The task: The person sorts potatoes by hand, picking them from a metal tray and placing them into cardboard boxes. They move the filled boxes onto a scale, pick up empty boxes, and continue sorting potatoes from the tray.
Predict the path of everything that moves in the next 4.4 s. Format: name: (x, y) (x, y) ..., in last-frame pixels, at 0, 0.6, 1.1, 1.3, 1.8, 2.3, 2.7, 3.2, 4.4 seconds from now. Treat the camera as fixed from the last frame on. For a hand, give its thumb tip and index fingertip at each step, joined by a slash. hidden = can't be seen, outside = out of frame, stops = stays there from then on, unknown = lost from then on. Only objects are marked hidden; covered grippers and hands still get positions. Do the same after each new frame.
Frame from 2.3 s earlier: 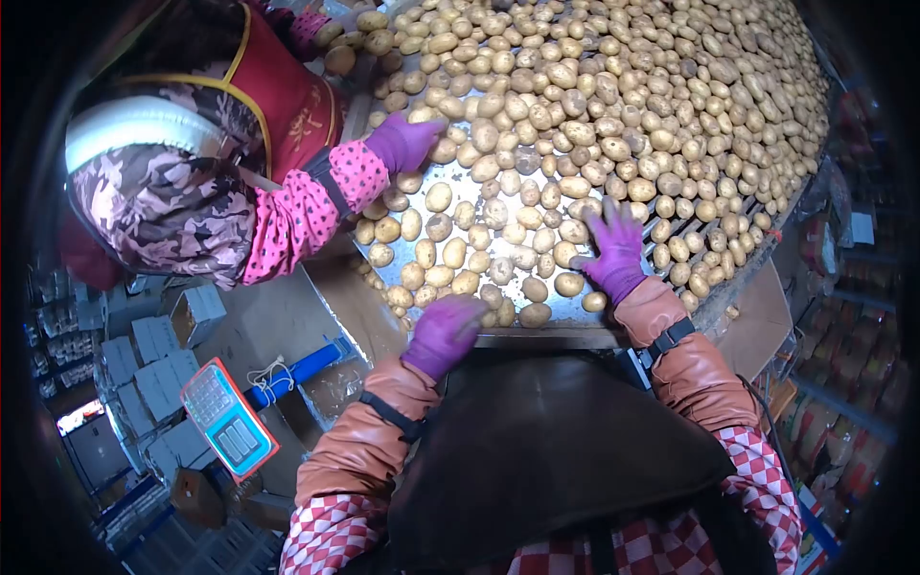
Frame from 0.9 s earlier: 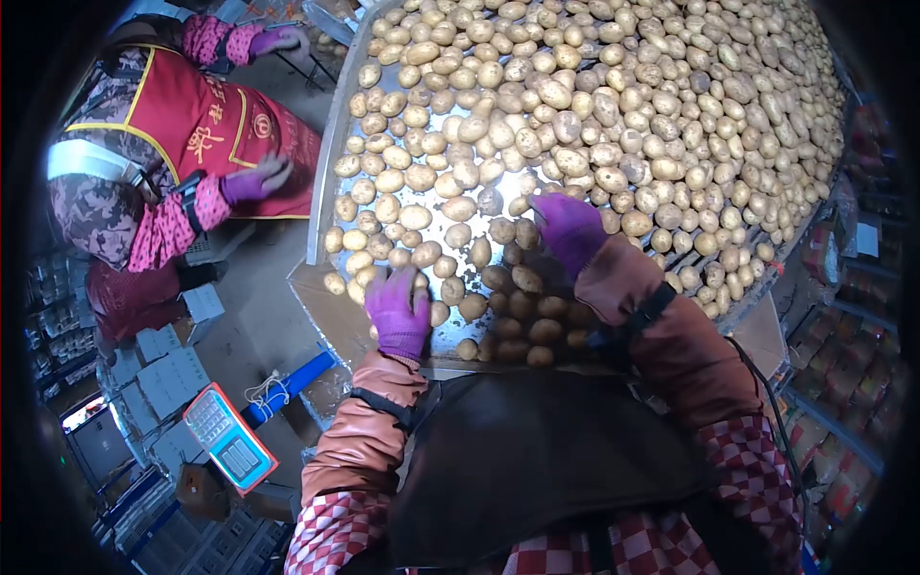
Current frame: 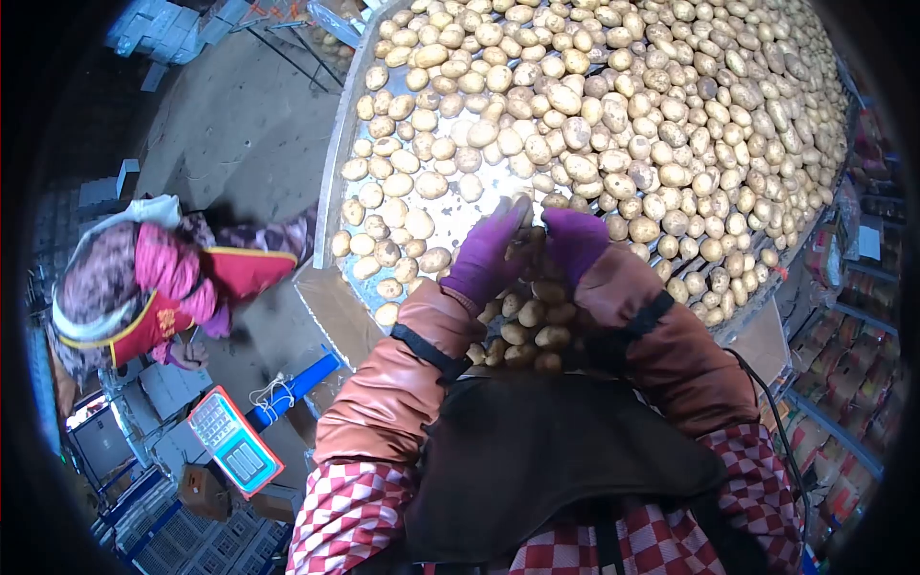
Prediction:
left hand: (519, 245)/(515, 206) (451, 317)/(439, 278) (429, 337)/(424, 318) (405, 264)/(395, 249) (503, 235)/(493, 219) (497, 215)/(491, 185) (538, 208)/(539, 194) (524, 176)/(522, 167) (432, 188)/(421, 175)
right hand: (546, 234)/(546, 223) (791, 316)/(781, 295) (559, 232)/(577, 189) (507, 321)/(507, 279) (590, 274)/(568, 262) (615, 166)/(587, 169) (551, 165)/(555, 158) (548, 176)/(549, 167) (563, 181)/(562, 167)

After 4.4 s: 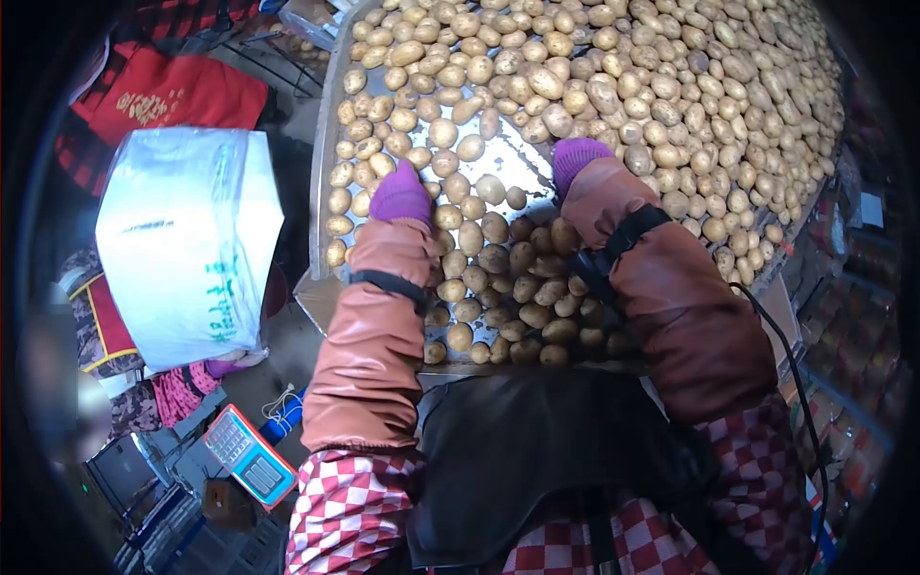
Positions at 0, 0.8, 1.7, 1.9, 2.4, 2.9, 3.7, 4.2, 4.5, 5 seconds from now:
handful of small potatoes: hidden (585, 320) (593, 337) (589, 338) (584, 345) (594, 359) hidden hidden hidden hidden
left hand: (421, 188)/(409, 176) (499, 282)/(495, 249) (572, 340)/(580, 302) (569, 341)/(583, 308) (563, 353)/(567, 304) (547, 246)/(552, 232) (612, 345)/(614, 334) (514, 294)/(509, 272) (489, 337)/(502, 307) (472, 356)/(466, 328)
right hand: (555, 170)/(553, 155) (598, 301)/(563, 295) (590, 348)/(582, 304) (606, 327)/(584, 302) (594, 331)/(576, 303) (611, 337)/(587, 324) (684, 471)/(697, 458) (787, 407)/(781, 391) (650, 318)/(658, 294) (605, 315)/(607, 265)

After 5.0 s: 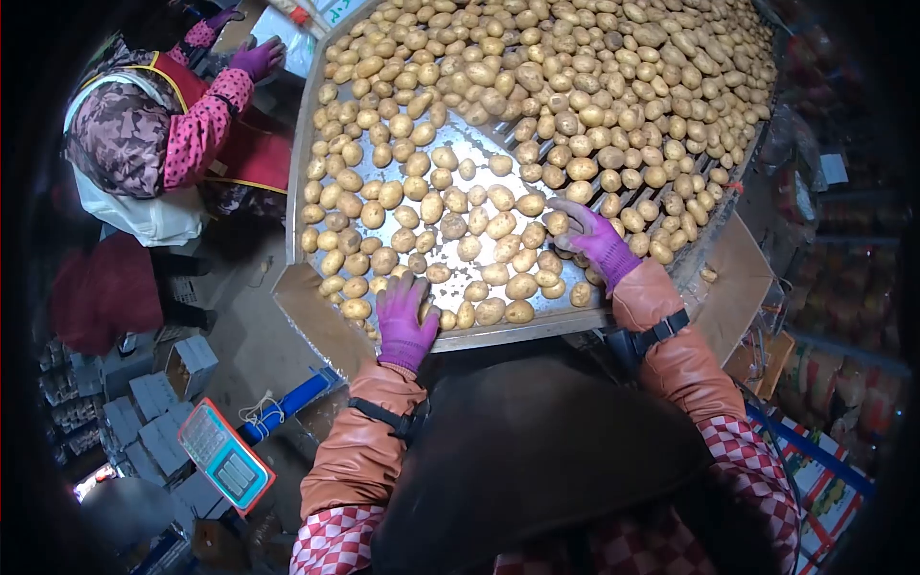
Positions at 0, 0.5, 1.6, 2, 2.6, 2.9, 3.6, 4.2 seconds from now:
long yellow potato: hidden hidden (438, 114) (438, 114) (438, 114) (438, 114) (433, 121) (533, 207)
round yellow potato: hidden hidden hidden hidden (387, 185) (526, 202) (558, 181) (723, 280)
left hand: (438, 312)/(429, 281) (503, 298)/(511, 261) (451, 315)/(446, 285) (367, 272)/(354, 253) (395, 188)/(388, 180) (427, 136)/(405, 112) (448, 130)/(434, 121) (532, 214)/(531, 186)
right hand: (556, 241)/(551, 203) (674, 269)/(655, 255) (505, 285)/(519, 261) (515, 237)/(523, 197) (497, 188)/(479, 191) (530, 181)/(508, 186) (576, 177)/(550, 173) (721, 276)/(712, 259)

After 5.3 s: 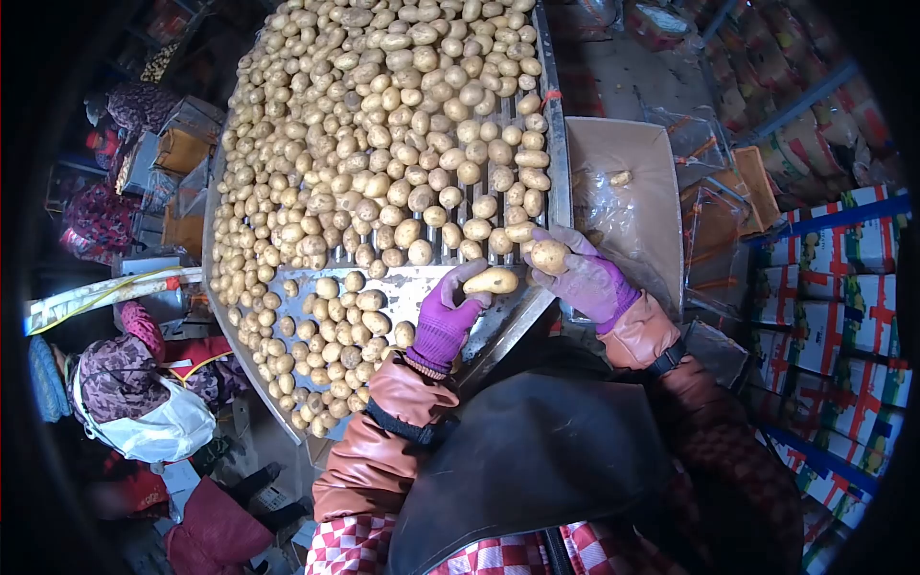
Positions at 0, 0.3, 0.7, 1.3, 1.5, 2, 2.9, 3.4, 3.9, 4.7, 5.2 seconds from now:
long yellow potato: (492, 282) (518, 273) (629, 246) hidden hidden hidden hidden hidden hidden hidden hidden
round yellow potato: (548, 256) (558, 300) (636, 275) hidden hidden hidden hidden hidden hidden hidden hidden
handful of three large potatoes: hidden hidden hidden hidden hidden hidden hidden hidden hidden (373, 336) (602, 230)
left hand: (484, 297)/(478, 266) (511, 292)/(500, 262) (455, 329)/(444, 295) (379, 356)/(358, 339) (399, 396)/(375, 371) (383, 411)/(361, 393) (345, 406)/(322, 399) (310, 379)/(303, 375) (376, 414)/(365, 404) (319, 355)/(321, 339) (369, 403)/(342, 381)
right hand: (572, 253)/(550, 232) (558, 264)/(534, 260) (646, 245)/(625, 238) (589, 201)/(567, 200) (493, 272)/(488, 267) (372, 350)/(369, 328) (362, 326)/(348, 316) (351, 316)/(350, 310) (352, 336)/(349, 327) (365, 300)/(354, 330) (601, 214)/(590, 216)

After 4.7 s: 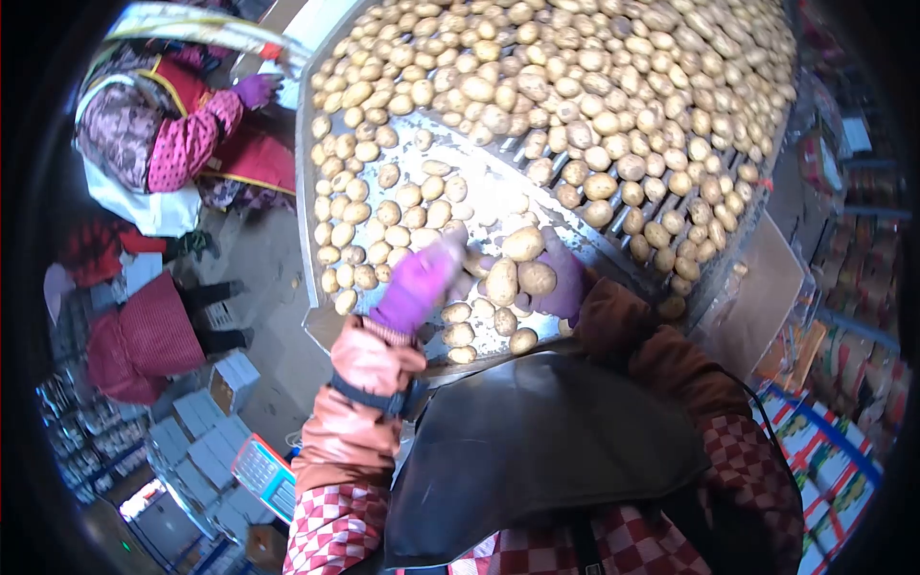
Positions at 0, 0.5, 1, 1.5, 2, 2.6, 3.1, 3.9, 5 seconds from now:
handful of three large potatoes: (520, 269) (743, 326) hidden hidden hidden hidden hidden hidden hidden
round yellow potato: hidden hidden hidden hidden hidden hidden hidden (521, 211) (566, 297)
left hand: (458, 257)/(458, 233) (443, 319)/(430, 280) (427, 343)/(420, 324) (432, 241)/(407, 209) (472, 276)/(455, 242) (470, 313)/(455, 276) (499, 264)/(506, 233) (521, 238)/(513, 202) (570, 311)/(572, 282)
right hand: (539, 228)/(501, 247) (753, 318)/(742, 308) (560, 325)/(582, 270) (536, 198)/(536, 162) (528, 239)/(532, 202) (527, 282)/(531, 239) (600, 322)/(594, 310) (622, 310)/(607, 296) (649, 272)/(669, 246)

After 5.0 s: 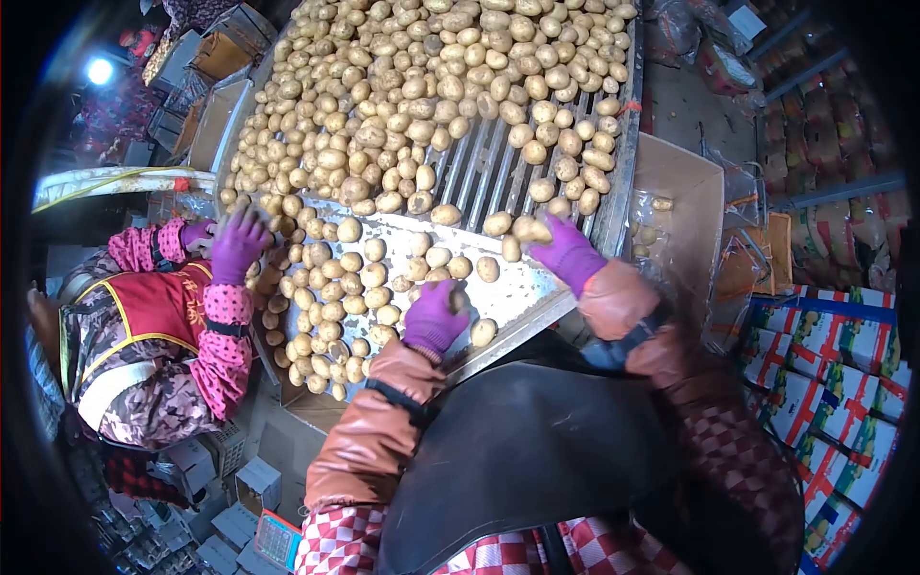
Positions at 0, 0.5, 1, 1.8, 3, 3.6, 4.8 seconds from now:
round yellow potato: (457, 300) (434, 315) (445, 311) (488, 254) hidden hidden hidden
left hand: (466, 311)/(458, 285) (447, 325)/(429, 296) (457, 323)/(440, 292) (498, 266)/(473, 232) (408, 359)/(389, 328) (404, 353)/(379, 326) (456, 301)/(453, 266)
right hand: (527, 245)/(542, 212) (539, 215)/(544, 182) (563, 204)/(567, 172) (556, 241)/(544, 198) (563, 203)/(549, 190) (527, 168)/(528, 147) (739, 309)/(740, 300)

